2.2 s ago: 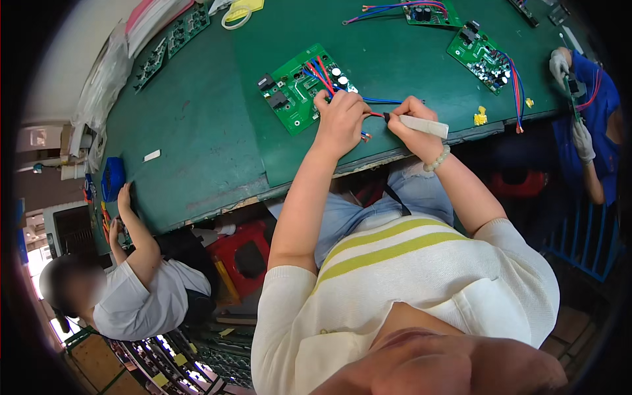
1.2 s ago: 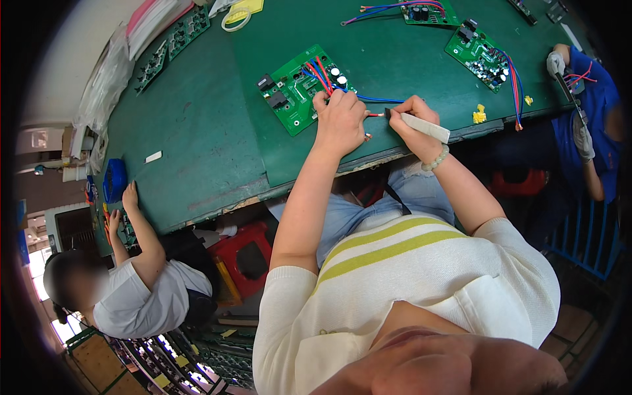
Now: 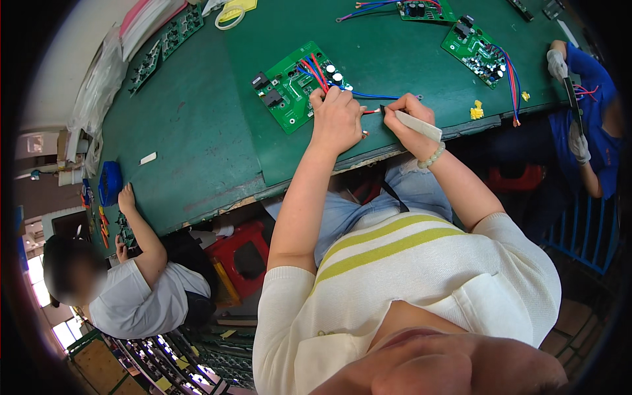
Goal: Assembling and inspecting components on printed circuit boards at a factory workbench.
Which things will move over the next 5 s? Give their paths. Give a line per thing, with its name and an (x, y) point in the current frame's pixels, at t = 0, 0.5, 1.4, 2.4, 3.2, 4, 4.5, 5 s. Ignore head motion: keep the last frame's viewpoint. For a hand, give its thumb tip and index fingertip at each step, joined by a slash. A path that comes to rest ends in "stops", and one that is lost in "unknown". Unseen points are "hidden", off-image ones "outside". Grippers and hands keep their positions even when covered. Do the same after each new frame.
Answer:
white-handled craft knife: (414, 123) (411, 122) (429, 112) (402, 125) (368, 93) stops
green circuit board with red and blue wires: (297, 86) (297, 86) (303, 84) (307, 82) (288, 80) (278, 28) outside outside
right hand: (388, 111)/(394, 111) (384, 114)/(391, 112) (394, 102)/(401, 104) (388, 109)/(394, 96) (316, 97)/(323, 89) (279, 29)/(280, 33) outside outside

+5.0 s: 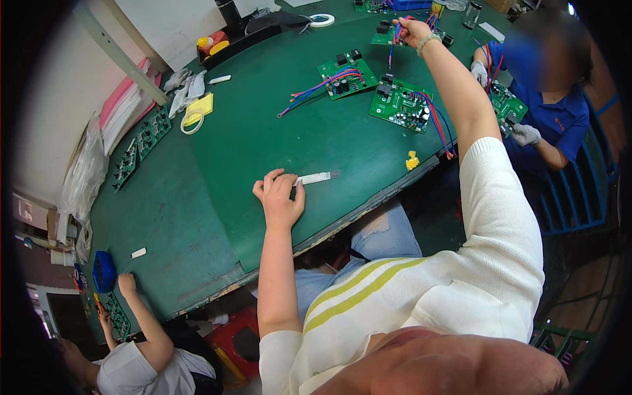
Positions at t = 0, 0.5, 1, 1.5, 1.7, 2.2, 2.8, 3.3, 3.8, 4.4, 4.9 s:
white-handled craft knife: (315, 178) (315, 178) (315, 178) (309, 174) (302, 170) (297, 181) (286, 172) (281, 171) stops
green circuit board with red and blue wires: (393, 34) (413, 55) (417, 55) (422, 56) stops
left hand: (300, 182)/(298, 179) (301, 185)/(300, 180) (300, 182)/(299, 179) (303, 182)/(297, 177) (298, 180)/(292, 178) (296, 183)/(288, 181) (281, 181)/(275, 179) (268, 185)/(263, 174) stops
right hand: (398, 17)/(397, 19) (399, 40)/(397, 46) (386, 51)/(391, 55) (323, 163)/(318, 154) (304, 183)/(297, 173) (306, 180)/(303, 178) (299, 196)/(293, 193) stops

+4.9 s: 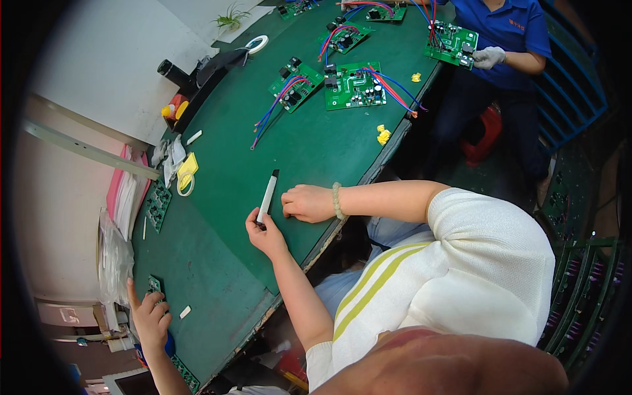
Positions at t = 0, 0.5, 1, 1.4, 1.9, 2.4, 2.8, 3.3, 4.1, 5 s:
yellow-green can with plastic lid: hidden hidden hidden hidden hidden hidden hidden (311, 57) (281, 131) (179, 317)
left hand: (264, 214)/(257, 210) (266, 212)/(260, 209) (267, 211)/(262, 209) (267, 212)/(264, 210) (268, 212)/(266, 210) (269, 212)/(266, 211) (270, 211)/(267, 210) (272, 210)/(270, 209) (280, 200)/(261, 199) (206, 279)/(198, 297)

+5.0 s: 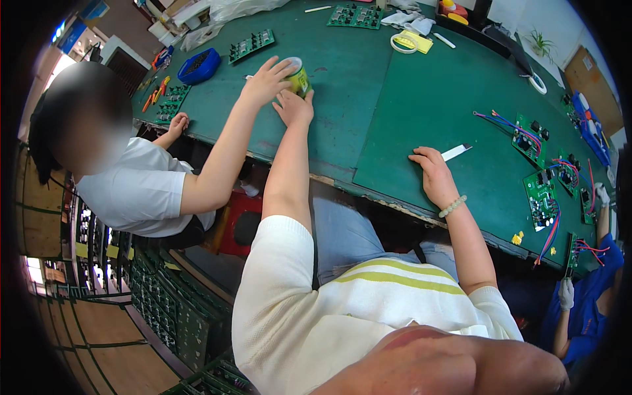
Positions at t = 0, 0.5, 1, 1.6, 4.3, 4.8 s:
yellow-green can with plastic lid: (295, 78) (339, 78) stops
left hand: (312, 90)/(284, 87) (332, 115)/(306, 110) (422, 141)/(416, 123) (423, 139)/(423, 124) (429, 136)/(423, 116) (397, 102)/(379, 91)
right hand: (427, 168)/(417, 158) (426, 165)/(420, 158) (433, 165)/(433, 164) (496, 283)/(500, 279) unknown

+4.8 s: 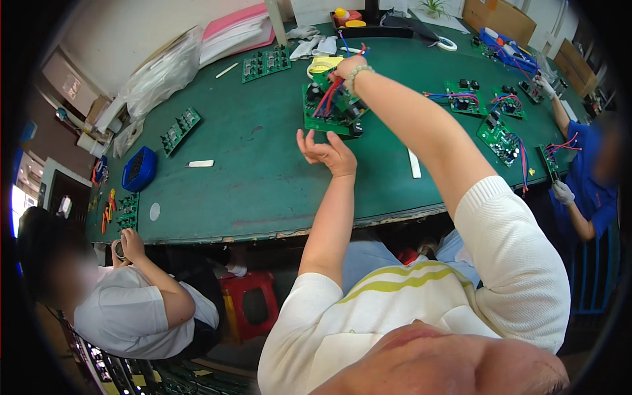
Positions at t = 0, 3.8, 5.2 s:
green circuit board with red and blue wires: (331, 99) (282, 115) (282, 115)
green circuit board with red and blue wires: (331, 118) (303, 170) (216, 180)
green circuit board with red and blue wires: hidden (582, 172) (322, 197)
green circuit board with red and blue wires: hidden (579, 116) (336, 153)
left hand: (329, 134)/(308, 132) (286, 172)/(272, 176) (299, 190)/(282, 165)
right hand: (335, 77)/(337, 77) (589, 114)/(583, 103) (347, 121)/(340, 96)

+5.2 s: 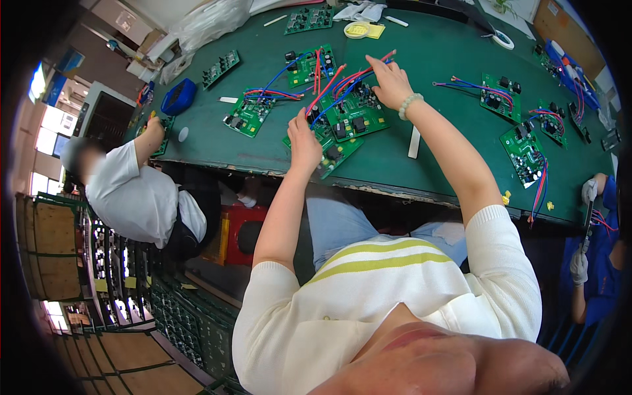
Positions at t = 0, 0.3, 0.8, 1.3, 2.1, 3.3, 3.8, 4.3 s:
white-handled craft knife: (415, 140) (415, 140) (415, 140) (422, 116) (410, 120) hidden hidden (406, 119)
green circuit board with red and blue wires: (326, 148) (281, 140) (265, 141) stops
left hand: (311, 136)/(301, 110) (271, 131)/(270, 108) (300, 128)/(285, 112) (385, 133)/(380, 122) stops
right hand: (375, 85)/(372, 61) (380, 95)/(386, 97) (423, 106)/(425, 103) (424, 118)/(431, 112) (418, 122)/(419, 115) unknown

